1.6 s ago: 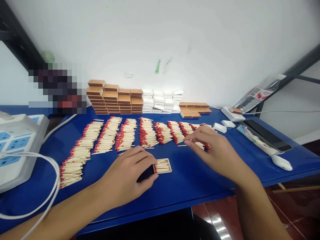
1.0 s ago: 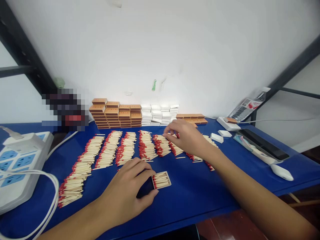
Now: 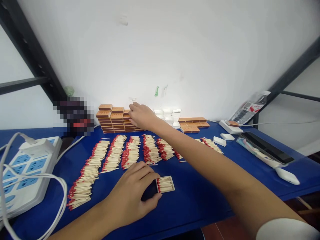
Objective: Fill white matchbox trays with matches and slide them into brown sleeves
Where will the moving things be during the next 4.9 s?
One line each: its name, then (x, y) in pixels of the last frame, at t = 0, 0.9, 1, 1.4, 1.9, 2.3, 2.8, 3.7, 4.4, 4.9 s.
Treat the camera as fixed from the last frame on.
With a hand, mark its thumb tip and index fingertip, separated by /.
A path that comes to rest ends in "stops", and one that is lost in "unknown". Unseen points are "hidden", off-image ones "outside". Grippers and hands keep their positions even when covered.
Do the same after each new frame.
white tray full of matches: (166, 184) (161, 171) (162, 173) (164, 177) (166, 178) (167, 180) (169, 184) hidden hidden hidden
brown matchbox sleeve: (135, 112) (185, 185) (184, 185) (183, 178) (183, 179) (184, 178) (183, 182) (184, 175) (203, 128) (202, 128)
left hand: (158, 191)/(162, 181) (155, 176)/(155, 169) (156, 178)/(157, 170) (158, 182)/(160, 174) (160, 184)/(162, 174) (160, 187)/(163, 176) (163, 193)/(165, 177) (168, 206)/(166, 179) (160, 190)/(167, 181) (159, 187)/(168, 179)
right hand: (132, 118)/(132, 117) (190, 196)/(189, 180) (189, 197)/(188, 176) (186, 187)/(188, 177) (186, 189)/(187, 177) (187, 189)/(187, 175) (185, 196)/(186, 177) (189, 186)/(187, 164) (204, 132)/(206, 128) (202, 131)/(204, 128)

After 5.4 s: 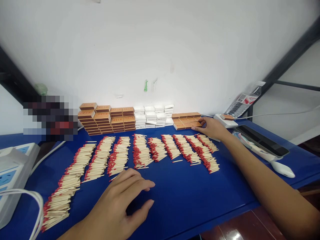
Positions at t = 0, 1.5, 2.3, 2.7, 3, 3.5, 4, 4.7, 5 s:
white matchbox tray: hidden (165, 187) (166, 201) (177, 202) (179, 206) stops
small bunch of red-tipped matches: hidden hidden (217, 174) (211, 180) (211, 179) (212, 179) (211, 178) stops
left hand: (147, 196)/(157, 186) (152, 205)/(156, 182) (158, 209)/(164, 203) (173, 207)/(169, 183) (172, 209)/(168, 196) (171, 211)/(166, 201) stops
right hand: (191, 127)/(198, 123) (165, 180)/(162, 175) (219, 173)/(218, 174) (215, 179)/(213, 179) (216, 181)/(213, 182) (217, 180)/(211, 177) (217, 181)/(213, 180) (213, 177)/(211, 180) (209, 180)/(211, 184)

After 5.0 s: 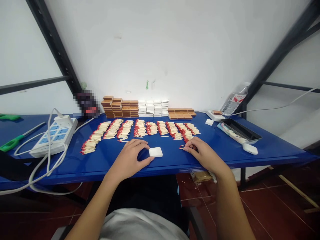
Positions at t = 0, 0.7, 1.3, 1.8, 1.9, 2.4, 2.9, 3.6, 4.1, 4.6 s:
small bunch of red-tipped matches: (184, 147) (157, 152) (157, 153) (157, 153) (159, 153) hidden hidden hidden hidden hidden
red-tipped match: hidden hidden hidden hidden hidden hidden (192, 146) (191, 145) (192, 148) (184, 146)
right hand: (183, 146)/(186, 151) (158, 149)/(159, 152) (158, 151)/(159, 154) (159, 150)/(159, 154) (161, 149)/(160, 152) (185, 145)/(186, 148) (192, 144)/(194, 149) (192, 143)/(194, 148) (193, 146)/(195, 150) (184, 144)/(186, 149)

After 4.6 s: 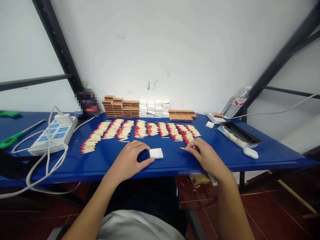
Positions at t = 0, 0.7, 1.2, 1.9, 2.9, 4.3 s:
red-tipped match: (184, 148) (156, 156) (156, 156) (156, 156) hidden hidden
red-tipped match: hidden hidden hidden (192, 148) (159, 153) hidden
right hand: (184, 146)/(187, 151) (173, 146)/(174, 149) (193, 143)/(195, 147) (194, 147)/(194, 149) (163, 150)/(162, 153) (193, 145)/(193, 147)

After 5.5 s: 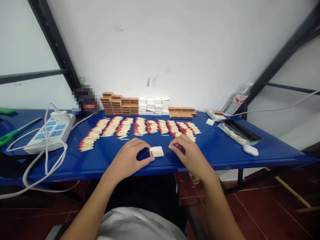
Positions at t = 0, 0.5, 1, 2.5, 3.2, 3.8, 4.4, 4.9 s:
red-tipped match: hidden (191, 143) (191, 142) (157, 152) hidden hidden hidden hidden
red-tipped match: hidden hidden hidden hidden (193, 144) (192, 145) (190, 146) (168, 148)
right hand: (172, 145)/(172, 147) (193, 142)/(193, 145) (194, 141)/(192, 142) (161, 148)/(159, 151) (196, 142)/(197, 145) (195, 143)/(196, 147) (193, 144)/(194, 148) (172, 146)/(172, 150)

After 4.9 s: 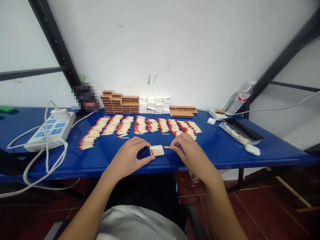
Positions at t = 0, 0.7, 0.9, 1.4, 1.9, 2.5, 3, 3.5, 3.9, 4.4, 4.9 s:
red-tipped match: hidden (193, 141) (193, 142) (162, 148) hidden hidden hidden hidden hidden hidden hidden
red-tipped match: hidden hidden hidden hidden hidden (192, 141) (187, 143) (157, 151) hidden hidden hidden
right hand: (172, 145)/(173, 149) (195, 141)/(195, 142) (195, 141)/(195, 144) (169, 145)/(169, 149) (180, 139)/(179, 141) (194, 141)/(193, 142) (190, 141)/(190, 145) (161, 148)/(160, 151) (194, 140)/(193, 140) (196, 140)/(195, 142) (195, 140)/(195, 143)

